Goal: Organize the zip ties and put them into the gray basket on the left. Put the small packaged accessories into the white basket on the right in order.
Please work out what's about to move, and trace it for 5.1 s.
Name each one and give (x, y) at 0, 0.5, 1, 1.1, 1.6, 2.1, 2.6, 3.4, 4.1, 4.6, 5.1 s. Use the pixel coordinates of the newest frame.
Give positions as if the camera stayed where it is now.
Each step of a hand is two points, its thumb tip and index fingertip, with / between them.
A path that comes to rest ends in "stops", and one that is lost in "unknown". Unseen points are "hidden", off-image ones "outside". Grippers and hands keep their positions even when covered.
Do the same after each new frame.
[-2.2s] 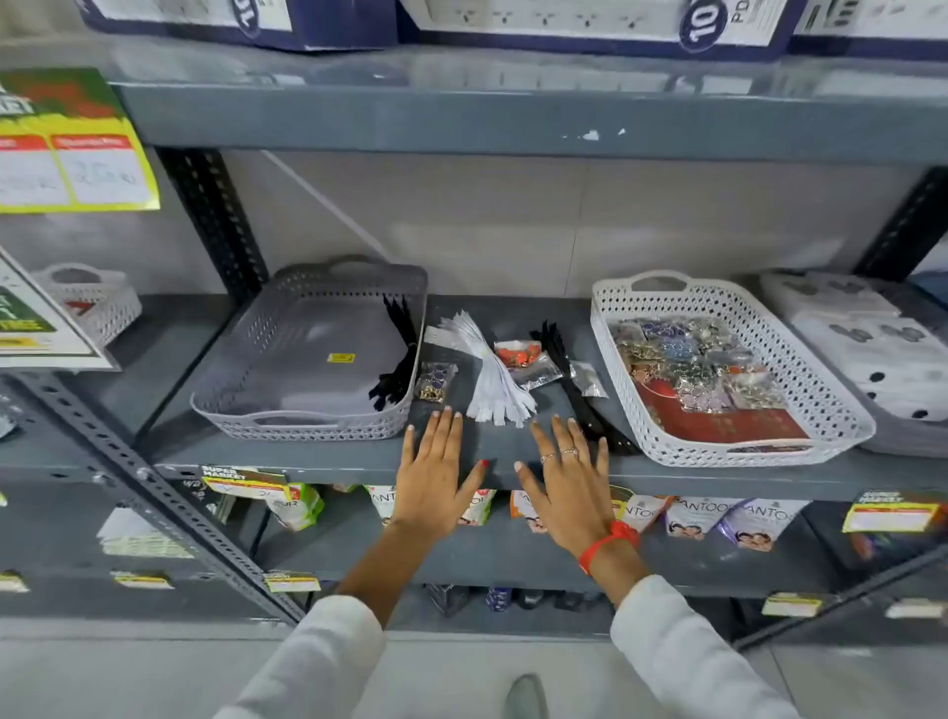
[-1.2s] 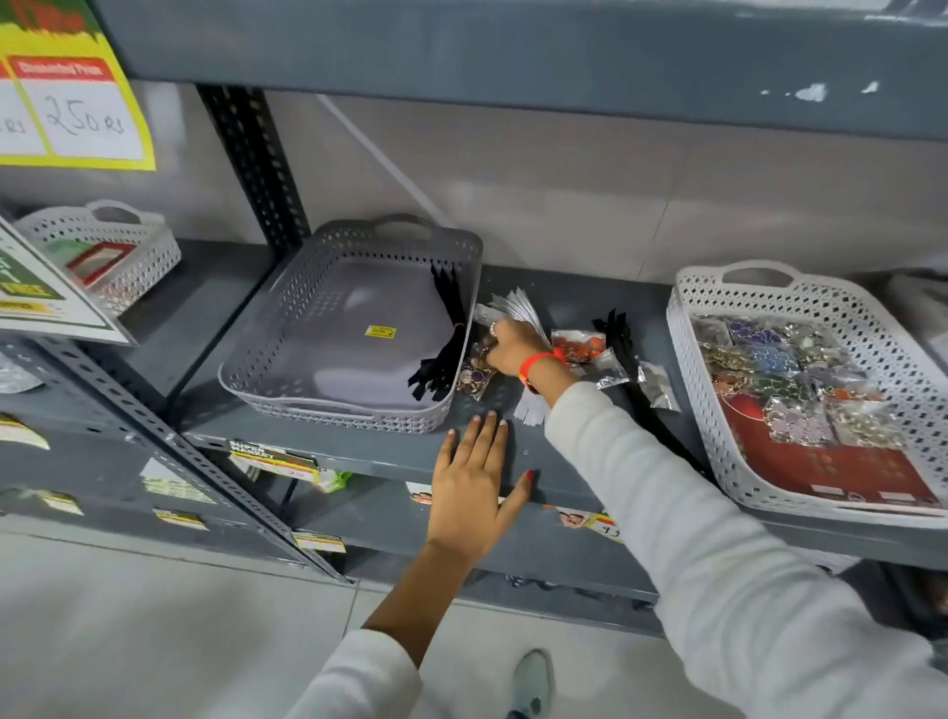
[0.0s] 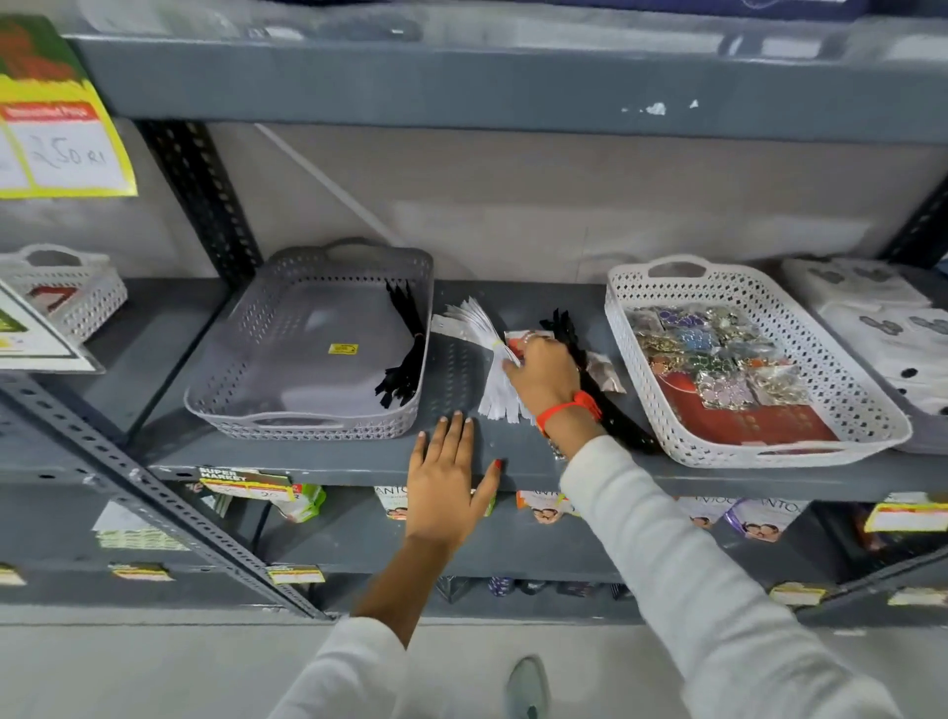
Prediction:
white zip tie bundle: (496, 360) (466, 316) (445, 353) stops
black zip tie bundle: (592, 388) (592, 388) (583, 363) (574, 349) (589, 335) (459, 288) (447, 330) stops
packet of bronze buttons: (546, 368) (546, 368) (546, 368) (546, 368) (546, 368) (546, 368) (546, 368) (537, 379) (556, 371) (589, 397) (570, 387)
left hand: (497, 453)/(464, 428) (495, 449)/(466, 432) (494, 447)/(466, 430) (495, 450)/(466, 428) (495, 449)/(465, 429) (494, 449)/(468, 438) (495, 450)/(467, 436) (525, 445)/(502, 420) stops
right hand: (506, 357)/(518, 359) (465, 321)/(480, 318) (543, 341)/(545, 337) (568, 359)/(573, 355) (588, 346)/(599, 345) (459, 296)/(461, 304) (541, 330)/(526, 328) (540, 378)/(545, 370) (573, 373)/(558, 362) (611, 370)/(579, 372) (570, 363)/(568, 371)

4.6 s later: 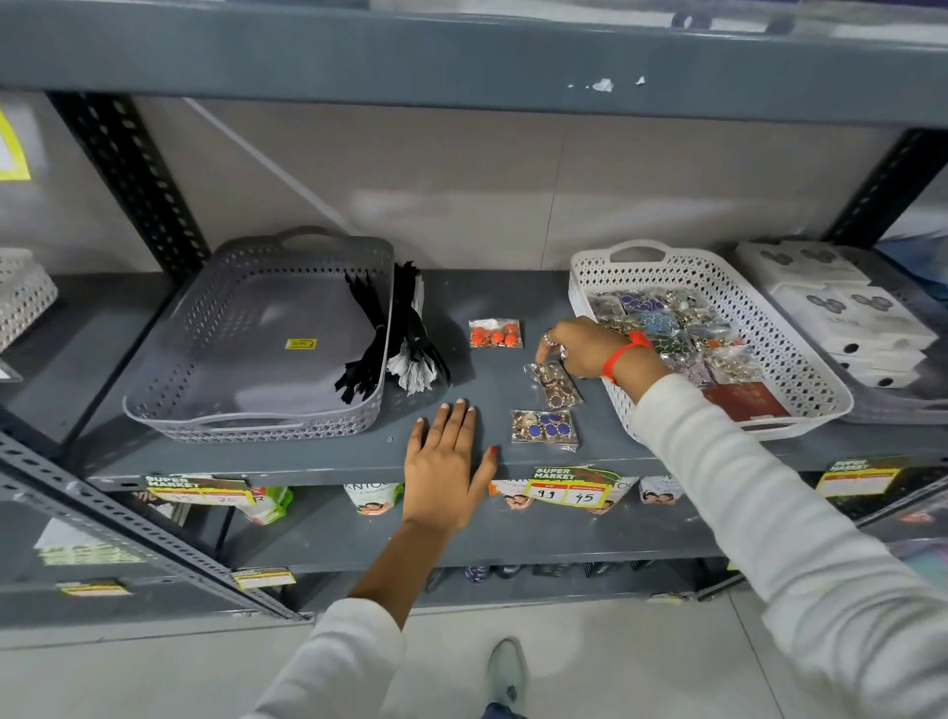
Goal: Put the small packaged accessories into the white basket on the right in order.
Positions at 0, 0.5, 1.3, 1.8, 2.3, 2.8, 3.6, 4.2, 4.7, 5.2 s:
packet of orange buttons: (495, 334) (495, 334) (495, 334) (495, 334) (495, 334) (495, 334) (491, 333) (522, 338) stops
packet of bronze buttons: (554, 384) (534, 375) (533, 394) stops
packet of gold buttons: (579, 361) (579, 361) (579, 361) (557, 345) (533, 328) (535, 341) (528, 364) stops
right hand: (575, 356)/(544, 359) (535, 351)/(533, 359) (582, 319)/(556, 323) unknown

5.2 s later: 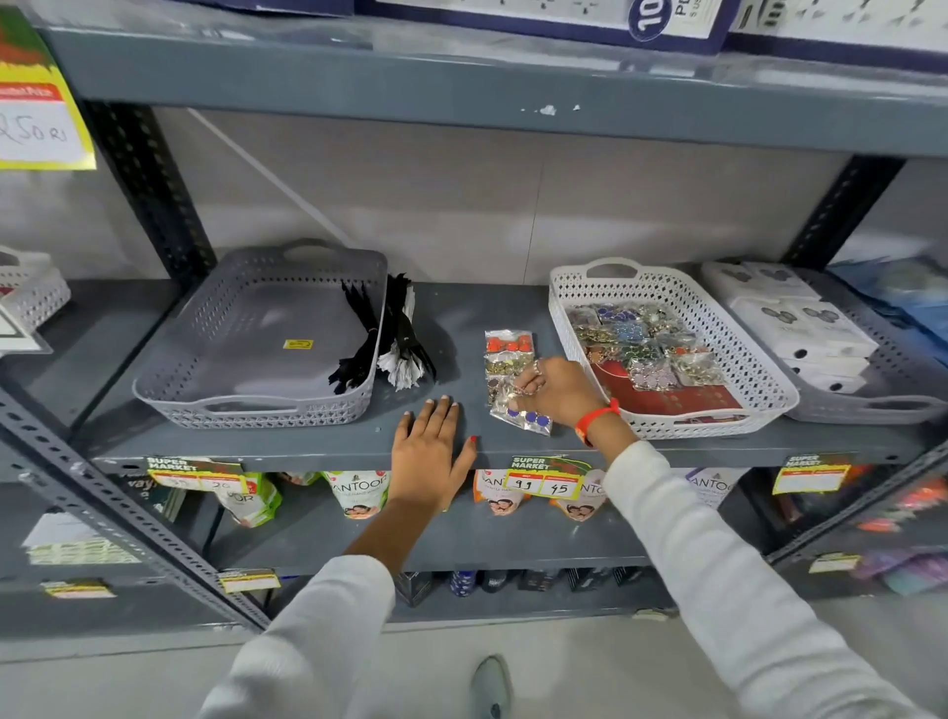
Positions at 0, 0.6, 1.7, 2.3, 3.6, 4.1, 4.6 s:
packet of blue buttons: (524, 415) (582, 335) hidden hidden hidden hidden hidden
packet of bronze buttons: (504, 390) (504, 390) (504, 390) (522, 362) hidden hidden hidden
packet of gold buttons: (508, 365) (508, 365) (508, 365) hidden (502, 365) (569, 322) (662, 405)
left hand: (472, 436)/(452, 400) (475, 434)/(450, 406) (480, 430)/(453, 408) (479, 430)/(452, 408) (477, 430)/(451, 411) (480, 432)/(452, 413) (498, 434)/(482, 415)
right hand: (513, 405)/(519, 390) (577, 321)/(581, 313) (563, 323)/(553, 322) (542, 348)/(530, 351) (524, 351)/(516, 348) (586, 311)/(576, 310) (675, 392)/(686, 395)

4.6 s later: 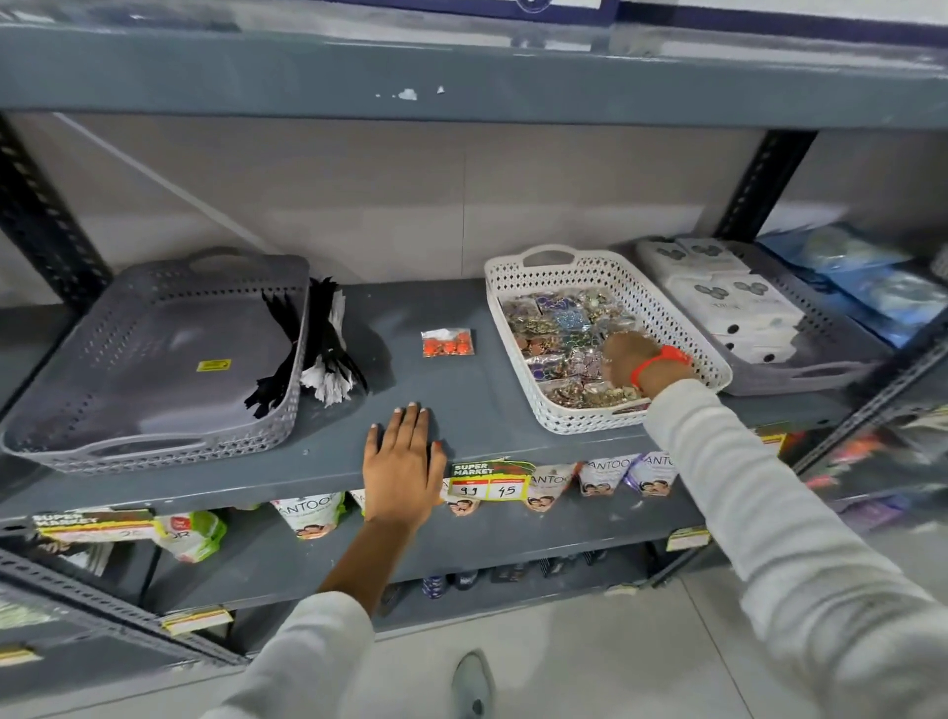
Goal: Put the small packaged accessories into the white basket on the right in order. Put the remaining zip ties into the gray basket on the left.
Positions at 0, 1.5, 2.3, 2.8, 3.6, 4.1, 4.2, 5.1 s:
white zip tie bundle: (326, 369) (326, 369) (326, 369) (326, 369) (326, 369) (326, 369) (326, 369) (333, 342)
black zip tie bundle: (323, 334) (323, 334) (323, 334) (320, 313) (305, 300) (276, 341) (280, 336) (261, 348)
packet of orange buttons: (447, 344) (599, 308) (659, 386) (659, 386) hidden hidden hidden hidden
left hand: (435, 443)/(420, 423) (433, 444)/(418, 424) (434, 444)/(420, 425) (369, 347)/(347, 322) (285, 283)/(288, 306) (242, 351)/(241, 358) (252, 361)/(253, 363) (346, 317)/(336, 315)
right hand: (618, 378)/(630, 379) (618, 290)/(619, 295) (638, 335)/(639, 324) (419, 401)/(434, 373) (416, 403)/(432, 382) (416, 404)/(433, 380) (416, 404)/(433, 383) (416, 401)/(430, 376)

